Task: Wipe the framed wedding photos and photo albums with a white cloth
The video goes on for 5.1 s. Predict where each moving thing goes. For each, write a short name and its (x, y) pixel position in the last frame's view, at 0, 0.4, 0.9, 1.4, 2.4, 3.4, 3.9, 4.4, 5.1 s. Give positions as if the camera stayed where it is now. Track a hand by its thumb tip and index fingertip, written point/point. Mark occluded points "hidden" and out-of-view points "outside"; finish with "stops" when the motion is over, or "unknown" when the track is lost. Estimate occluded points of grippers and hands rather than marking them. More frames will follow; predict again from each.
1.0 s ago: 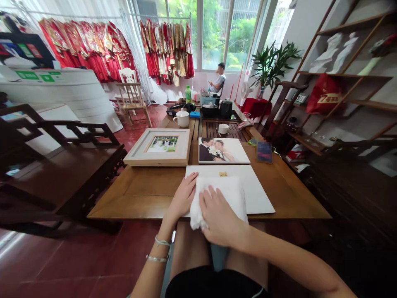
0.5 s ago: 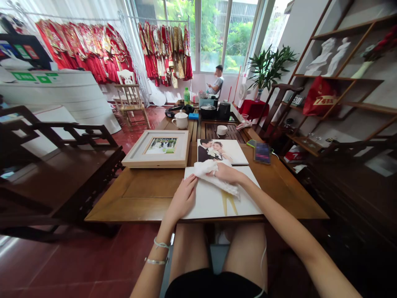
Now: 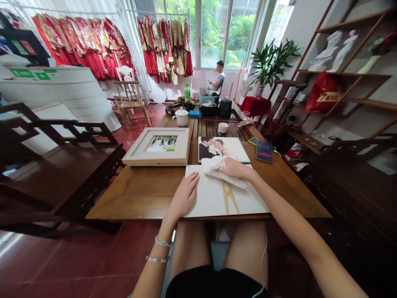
white cloth: (238, 177) (255, 178) (250, 181) (253, 194) (244, 198) (224, 175) (220, 197) (210, 173) (249, 186)

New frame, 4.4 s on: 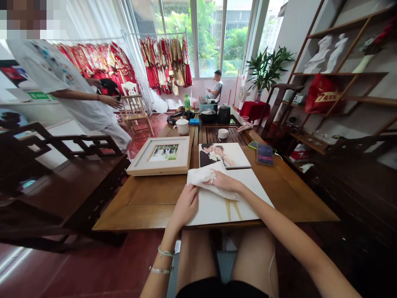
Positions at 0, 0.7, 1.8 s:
white cloth: (211, 180) (250, 191) (257, 213)
right hand: (206, 181)/(198, 178) (254, 208)/(238, 188) (260, 227)/(240, 211)

